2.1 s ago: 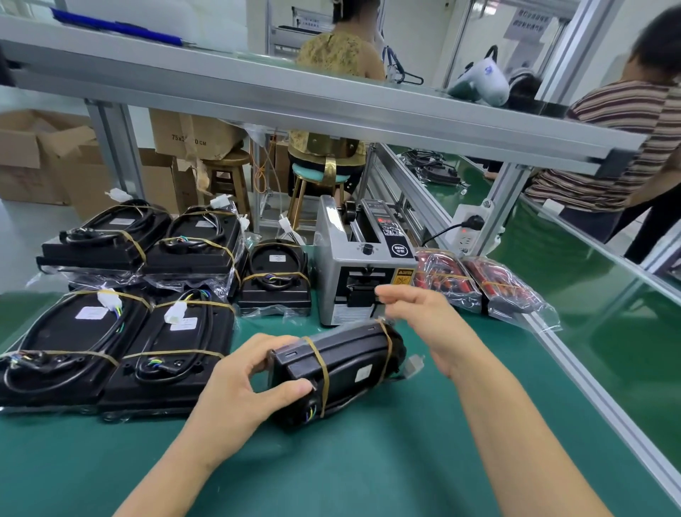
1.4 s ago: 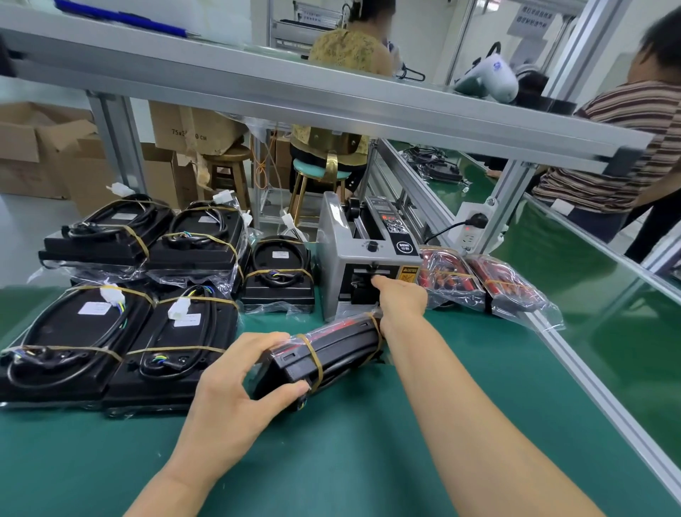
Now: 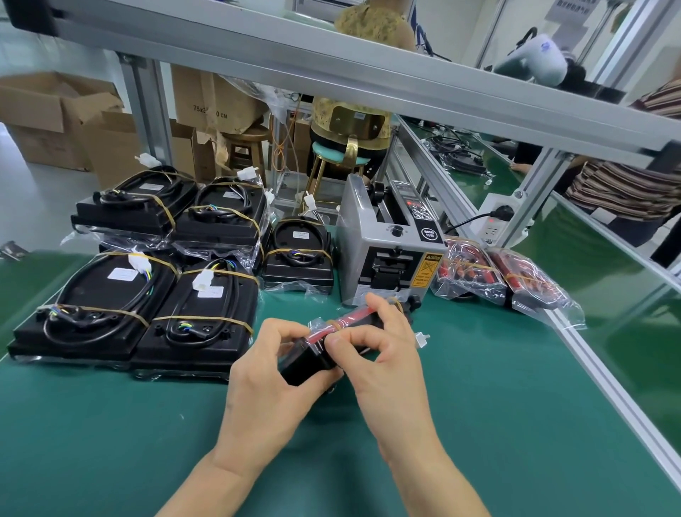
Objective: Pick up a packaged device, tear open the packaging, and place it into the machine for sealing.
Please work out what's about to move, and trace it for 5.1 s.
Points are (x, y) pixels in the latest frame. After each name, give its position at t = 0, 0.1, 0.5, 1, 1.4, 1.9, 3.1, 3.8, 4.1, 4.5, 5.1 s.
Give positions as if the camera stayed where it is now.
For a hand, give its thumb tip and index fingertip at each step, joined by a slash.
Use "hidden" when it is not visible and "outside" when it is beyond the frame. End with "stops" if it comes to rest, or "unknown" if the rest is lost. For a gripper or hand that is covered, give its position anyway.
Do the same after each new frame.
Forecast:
black tail light in plastic wrap with rubber bands: (335, 343) (336, 343) (335, 345) (337, 347) (343, 344) (342, 341) (355, 332) (349, 330) (358, 326) (361, 330) (361, 336)
left hand: (344, 379)/(315, 340) (342, 378)/(315, 339) (343, 376)/(314, 339) (342, 379)/(316, 340) (334, 377)/(319, 337) (307, 373)/(288, 324) (380, 344)/(385, 285) (377, 344)/(371, 291) (373, 350)/(363, 292) (375, 357)/(364, 309) (363, 370)/(371, 331)
right hand: (323, 338)/(318, 348) (323, 339)/(319, 350) (322, 344)/(321, 360) (329, 344)/(336, 323) (291, 366)/(331, 317) (389, 321)/(393, 285) (406, 273)/(404, 272) (401, 271)/(404, 279) (383, 316)/(375, 317) (378, 317)/(373, 324) (375, 319)/(373, 331)

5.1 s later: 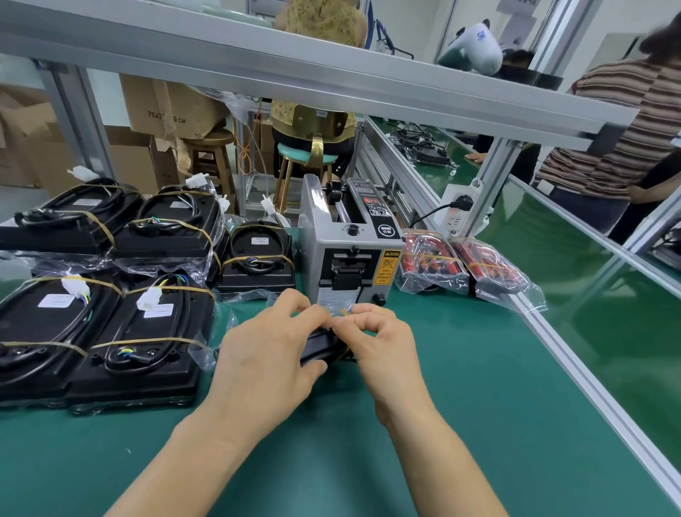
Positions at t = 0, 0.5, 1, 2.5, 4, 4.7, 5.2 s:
black tail light in plastic wrap with rubber bands: (317, 343) (319, 343) (318, 342) (315, 341) (310, 330) (302, 339) (305, 318)
left hand: (322, 378)/(326, 337) (321, 378)/(327, 342) (324, 368)/(315, 332) (320, 366)/(310, 329) (323, 339)/(307, 295) (317, 341)/(311, 297) (282, 349)/(267, 280)
right hand: (331, 323)/(329, 337) (347, 319)/(356, 315) (340, 323)/(338, 321) (318, 317)/(338, 306) (346, 348)/(327, 313) (348, 348)/(305, 300) (361, 317)/(404, 235)

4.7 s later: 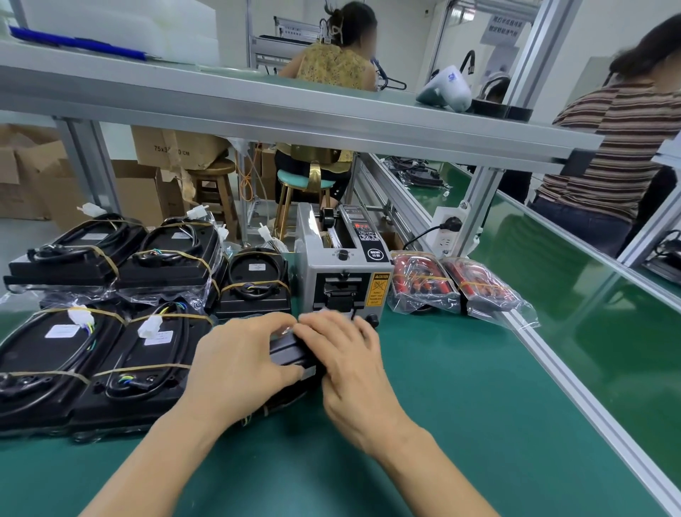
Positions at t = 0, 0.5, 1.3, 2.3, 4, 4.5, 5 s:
black tail light in plastic wrap with rubber bands: (293, 362) (291, 341) (286, 363) (242, 312) hidden (99, 214) (99, 214)
left hand: (306, 363)/(302, 321) (271, 373)/(257, 306) (248, 342)/(255, 309) (211, 315)/(210, 281) unknown
right hand: (337, 370)/(296, 324) (345, 339)/(384, 261) (335, 372)/(369, 281) (250, 345)/(294, 289) unknown

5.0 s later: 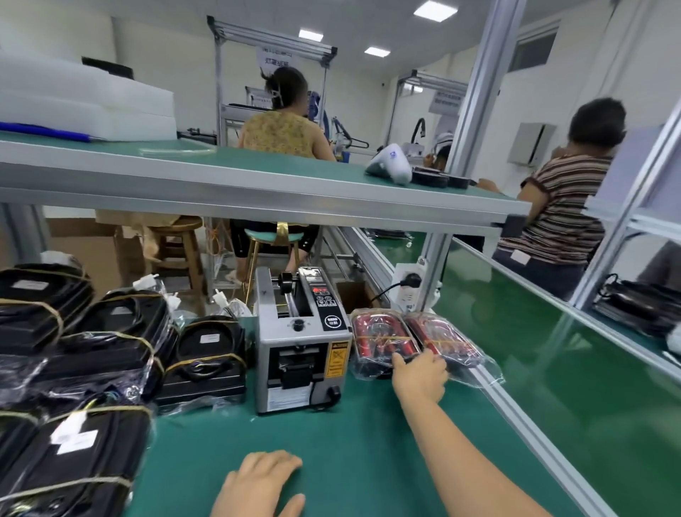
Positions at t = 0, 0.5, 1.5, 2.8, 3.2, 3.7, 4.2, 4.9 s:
red and black oval tail light in plastic wrap: (383, 340) (376, 337) (367, 451) (257, 471) (245, 476) (210, 481) (210, 470) (195, 481)
left hand: (309, 471)/(312, 428) outside/(308, 496) (347, 462)/(334, 399) (279, 486)/(268, 390) (261, 488)/(252, 398) (236, 488)/(220, 388) (235, 443)/(215, 386) outside/(211, 415)
right hand: (398, 354)/(429, 353) (377, 340)/(400, 344) outside/(378, 434) (315, 430)/(305, 434) (261, 417)/(256, 399) (235, 458)/(235, 465) (263, 441)/(277, 410) (232, 494)/(213, 406)

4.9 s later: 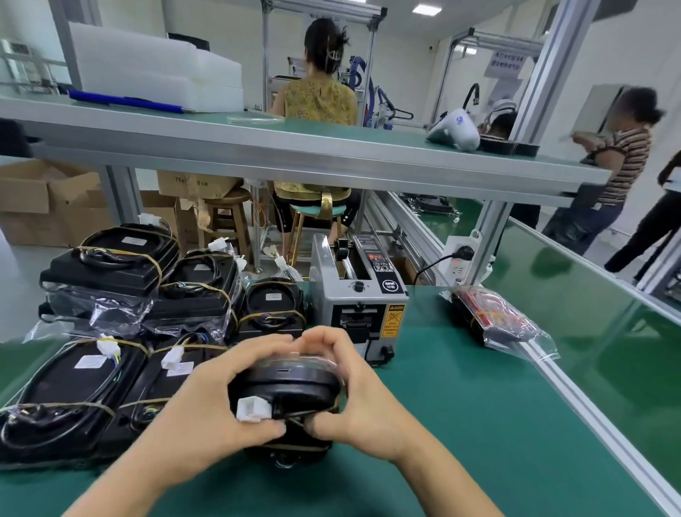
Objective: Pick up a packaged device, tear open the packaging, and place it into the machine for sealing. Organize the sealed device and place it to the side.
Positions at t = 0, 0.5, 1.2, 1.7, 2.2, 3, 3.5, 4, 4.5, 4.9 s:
red and black oval tail light in plastic wrap: (289, 400) (294, 368) (294, 367) (296, 377) (301, 380) (307, 383) (297, 416) (300, 422) (301, 419) (307, 425)
left hand: (288, 438)/(301, 349) (304, 401)/(292, 341) (306, 397)/(287, 347) (312, 401)/(295, 359) (311, 402)/(295, 360) (304, 408)/(260, 352) (277, 391)/(277, 356) (264, 368)/(273, 369) (280, 441)/(275, 374) (278, 448)/(295, 386)
right hand: (315, 416)/(297, 344) (367, 318)/(363, 325) (324, 341)/(320, 350) (315, 359)/(310, 374) (313, 367)/(313, 387) (325, 407)/(339, 347) (308, 431)/(309, 366) (289, 393)/(289, 391) (293, 357)/(298, 370) (288, 375)/(302, 384)

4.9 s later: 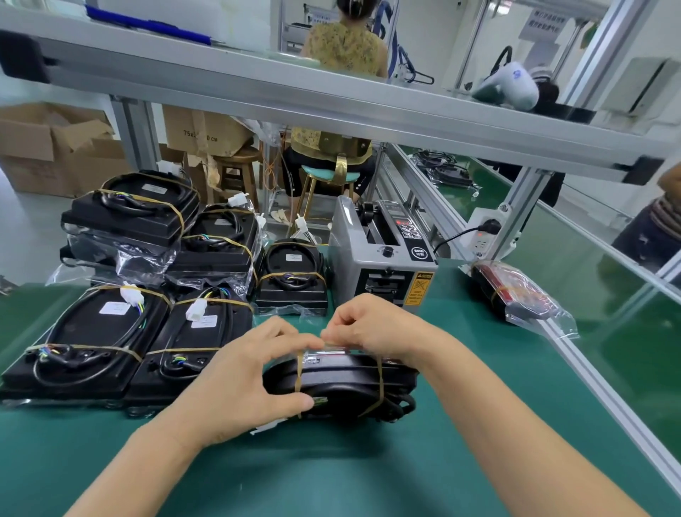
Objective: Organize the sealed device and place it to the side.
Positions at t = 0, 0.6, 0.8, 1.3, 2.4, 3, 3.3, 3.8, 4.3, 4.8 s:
red and black oval tail light in plastic wrap: (338, 384) (342, 384) (341, 387) (339, 384) (323, 361) (327, 363) (328, 368) stops
left hand: (312, 404)/(328, 346) (315, 417)/(336, 336) (307, 366)/(319, 348) (298, 329)/(299, 342) (306, 401)/(297, 344) (316, 403)/(300, 333) (329, 406)/(309, 353) (333, 412)/(313, 360) (331, 409)/(312, 359) (331, 407)/(306, 368)
right hand: (318, 335)/(332, 345) (320, 338)/(336, 349) (325, 328)/(342, 345) (306, 345)/(304, 341) (399, 290)/(393, 292) (404, 280)/(408, 286) (318, 363)/(318, 370) (316, 369)/(310, 376) (317, 371)/(313, 381) (321, 370)/(317, 383)

